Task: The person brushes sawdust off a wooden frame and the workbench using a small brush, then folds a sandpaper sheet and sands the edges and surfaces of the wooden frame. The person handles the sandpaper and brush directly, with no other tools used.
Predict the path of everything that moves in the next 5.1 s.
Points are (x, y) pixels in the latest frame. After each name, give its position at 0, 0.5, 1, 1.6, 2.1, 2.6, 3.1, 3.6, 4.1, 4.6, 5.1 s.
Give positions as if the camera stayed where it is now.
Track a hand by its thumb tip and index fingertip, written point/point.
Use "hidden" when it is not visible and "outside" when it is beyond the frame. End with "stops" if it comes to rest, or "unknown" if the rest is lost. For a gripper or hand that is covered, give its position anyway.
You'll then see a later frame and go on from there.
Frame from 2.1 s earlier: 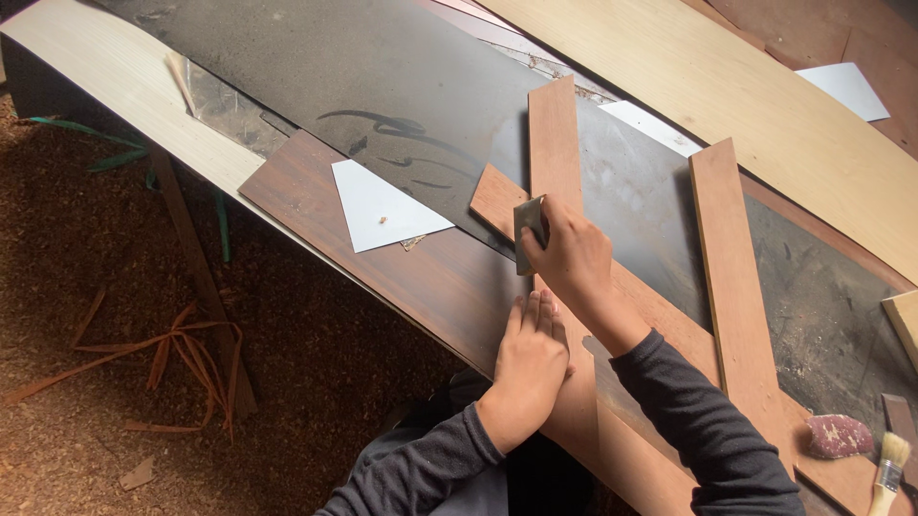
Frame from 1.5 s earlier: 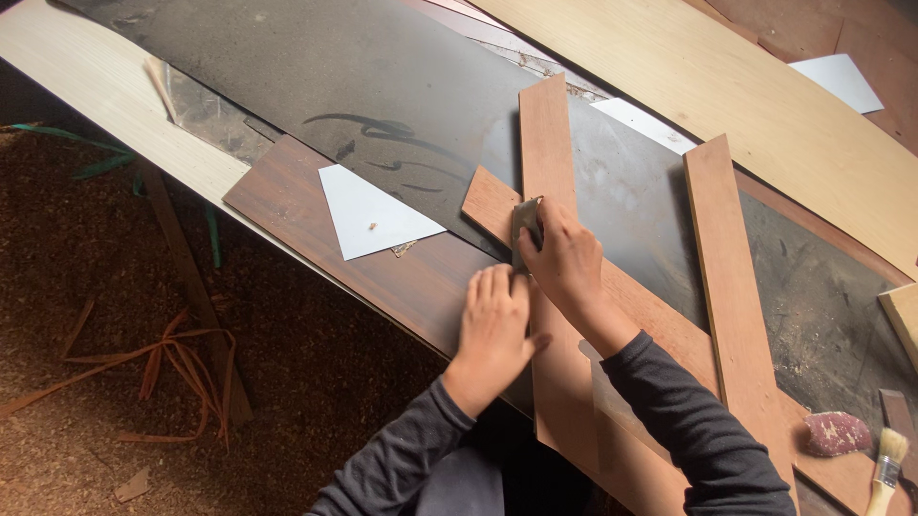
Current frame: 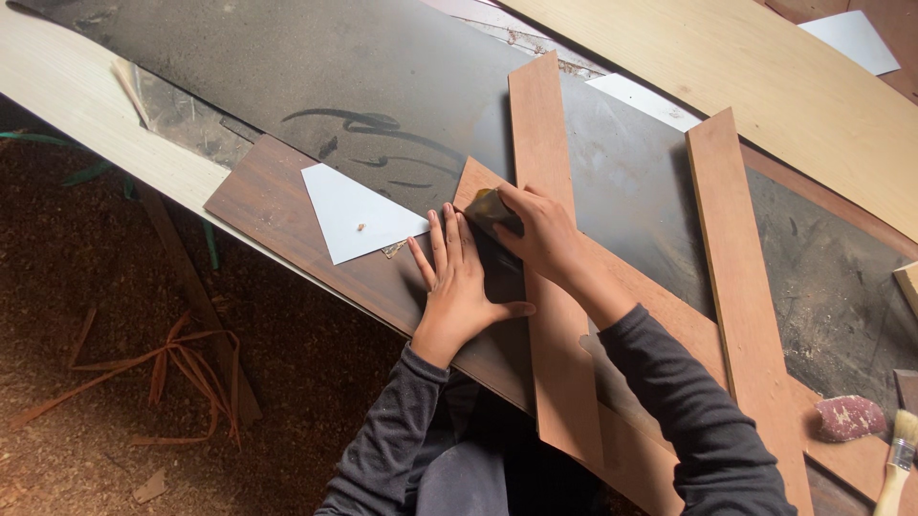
gray sandpaper sheet with yellow backing: (489, 211) (515, 181) (478, 205) (500, 210) (523, 226) (514, 226) (510, 223) (516, 226) (499, 220) (516, 217) (497, 210)
right hand: (497, 228)/(502, 201) (518, 196)/(536, 142) (484, 219)/(491, 204) (500, 224)/(515, 207) (513, 225)/(529, 208) (508, 226)/(531, 214) (500, 224)/(515, 202) (506, 226)/(524, 220) (491, 223)/(514, 214) (510, 225)/(520, 207) (495, 214)/(511, 197)

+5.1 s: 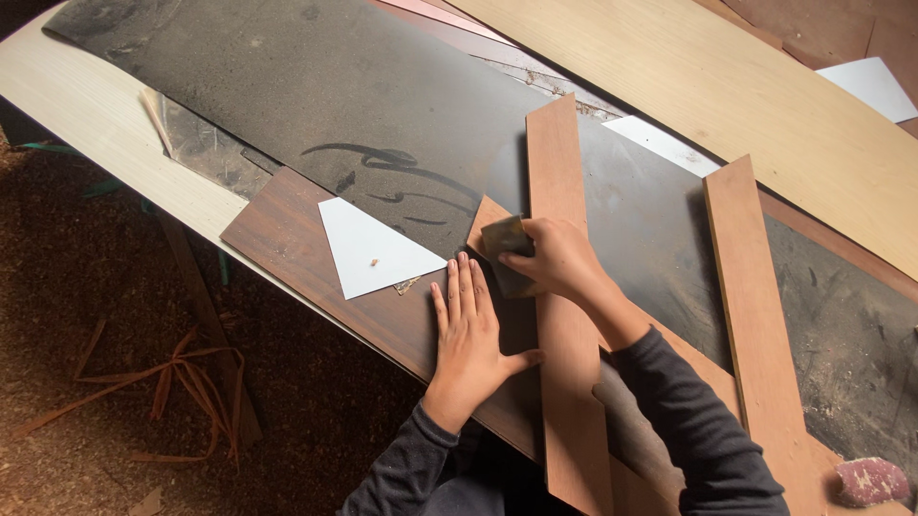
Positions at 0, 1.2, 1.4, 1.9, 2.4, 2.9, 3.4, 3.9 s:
gray sandpaper sheet with yellow backing: (506, 251) (494, 232) (486, 225) (495, 235) (503, 237) (483, 214) stops
right hand: (504, 255)/(521, 238) (495, 246)/(507, 230) (484, 236)/(500, 221) (494, 246)/(514, 232) (503, 247)/(519, 234) (481, 228)/(499, 212) (483, 218)/(503, 200) (486, 216)/(502, 199)

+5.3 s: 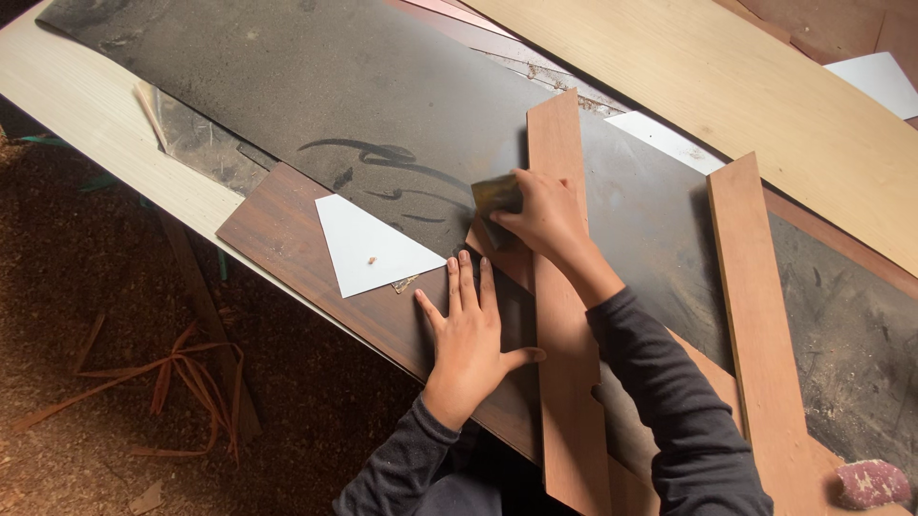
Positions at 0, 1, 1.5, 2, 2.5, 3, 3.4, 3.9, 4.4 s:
gray sandpaper sheet with yellow backing: (495, 205) (493, 224) (491, 215) (490, 217) (503, 241) (514, 244) (518, 208) (504, 233) (506, 239)
right hand: (495, 215)/(510, 189) (505, 235)/(509, 208) (502, 227)/(508, 211) (499, 230)/(507, 211) (510, 254)/(516, 227) (518, 250)/(522, 220) (517, 224)/(525, 195) (507, 242)/(510, 214) (509, 243)/(510, 220)

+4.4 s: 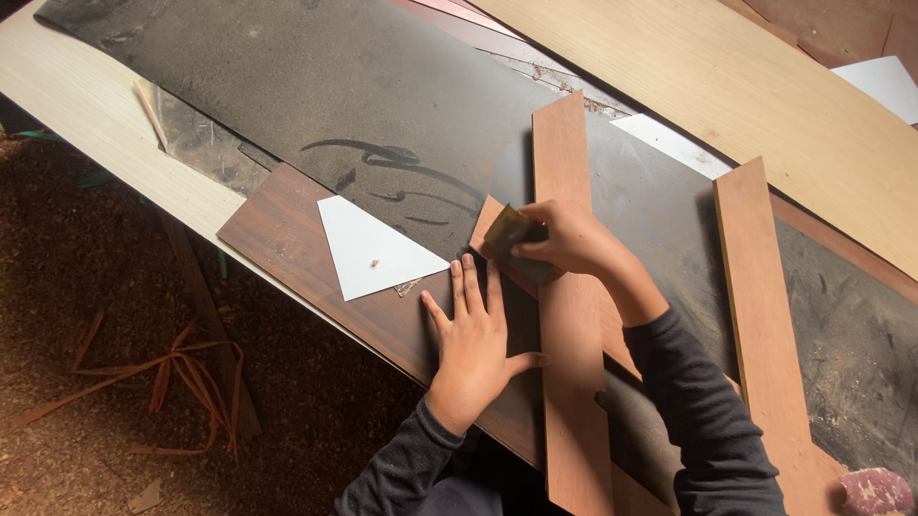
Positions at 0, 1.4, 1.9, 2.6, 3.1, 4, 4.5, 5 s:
gray sandpaper sheet with yellow backing: (511, 244) (508, 259) (499, 254) (495, 242) (493, 227) (495, 231) (496, 237) (497, 247)
left hand: (546, 361)/(482, 260) (477, 305)/(468, 286) (465, 263)/(463, 229) (494, 311)/(489, 258) (473, 299)/(484, 243) (488, 229)/(475, 195) (472, 283)/(483, 242) (465, 283)/(479, 251)
right hand: (514, 248)/(515, 224) (514, 300)/(494, 265) (512, 303)/(491, 260) (514, 302)/(497, 257) (511, 299)/(495, 250) (509, 235)/(517, 205) (497, 272)/(506, 246) (495, 293)/(501, 269)

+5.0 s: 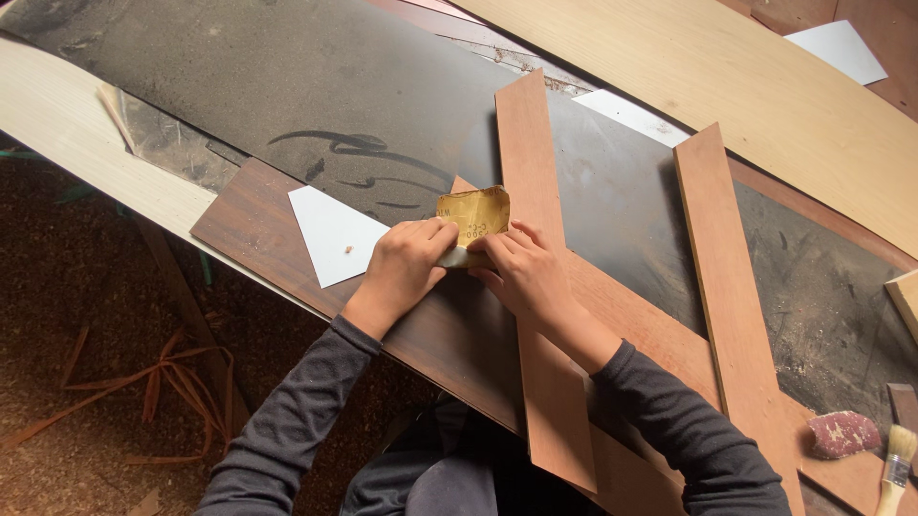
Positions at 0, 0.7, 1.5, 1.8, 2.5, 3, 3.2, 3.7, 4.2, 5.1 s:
gray sandpaper sheet with yellow backing: (472, 226) (468, 211) (464, 204) (469, 205) (461, 213) (466, 224) (463, 223) (475, 221) (474, 224) (522, 287)
left hand: (444, 264)/(453, 231) (444, 230)/(433, 214) (472, 260)/(474, 220) (470, 250)/(474, 222) (464, 245)/(456, 237) (453, 236)/(454, 211) (455, 241)/(461, 217) (460, 273)/(452, 224) (446, 254)/(455, 230) (502, 315)/(508, 302)
right hand: (473, 273)/(477, 248) (487, 236)/(493, 217) (489, 217)/(492, 183) (512, 224)/(491, 204) (479, 242)/(481, 218) (477, 222)/(488, 199) (482, 230)/(484, 199) (455, 297)/(460, 223) (487, 257)/(466, 222) (550, 310)/(540, 293)

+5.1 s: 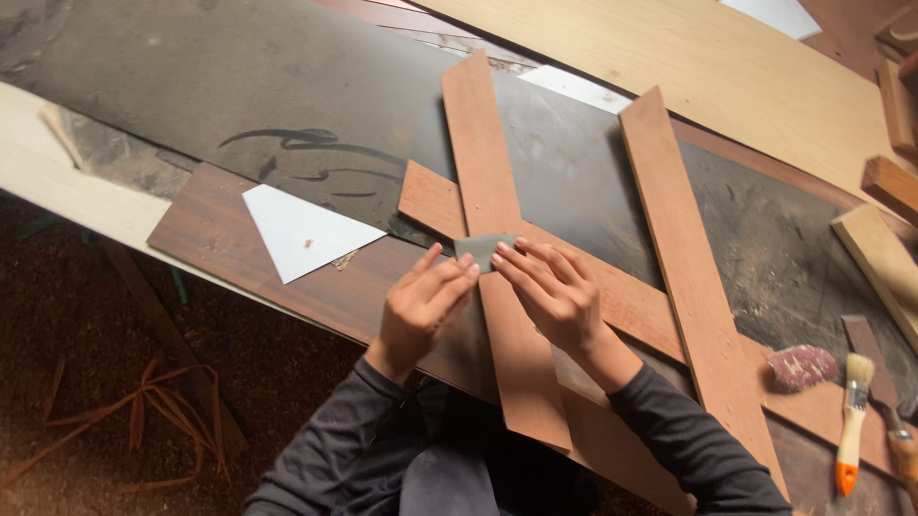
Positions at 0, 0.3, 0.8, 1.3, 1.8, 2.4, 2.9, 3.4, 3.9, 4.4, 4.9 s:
gray sandpaper sheet with yellow backing: (485, 254) (517, 307) (523, 306) (520, 301) (521, 303) (520, 308) (522, 311) (516, 304) (518, 283) (476, 268) (429, 236)
left hand: (469, 283)/(472, 269) (504, 333)/(509, 316) (496, 351)/(500, 319) (499, 348)/(492, 306) (493, 344)/(492, 307) (501, 356)/(491, 315) (497, 347)/(495, 318) (505, 308)/(500, 292) (514, 319)/(514, 289) (466, 291)/(476, 266) (432, 262)/(429, 240)
right hand: (515, 273)/(502, 257) (548, 331)/(531, 310) (501, 357)/(505, 303) (501, 359)/(504, 300) (500, 362)/(504, 300) (504, 379)/(509, 319) (532, 362)/(530, 319) (535, 364)/(525, 330) (548, 332)/(522, 299) (506, 307)/(481, 275) (458, 266)/(441, 232)

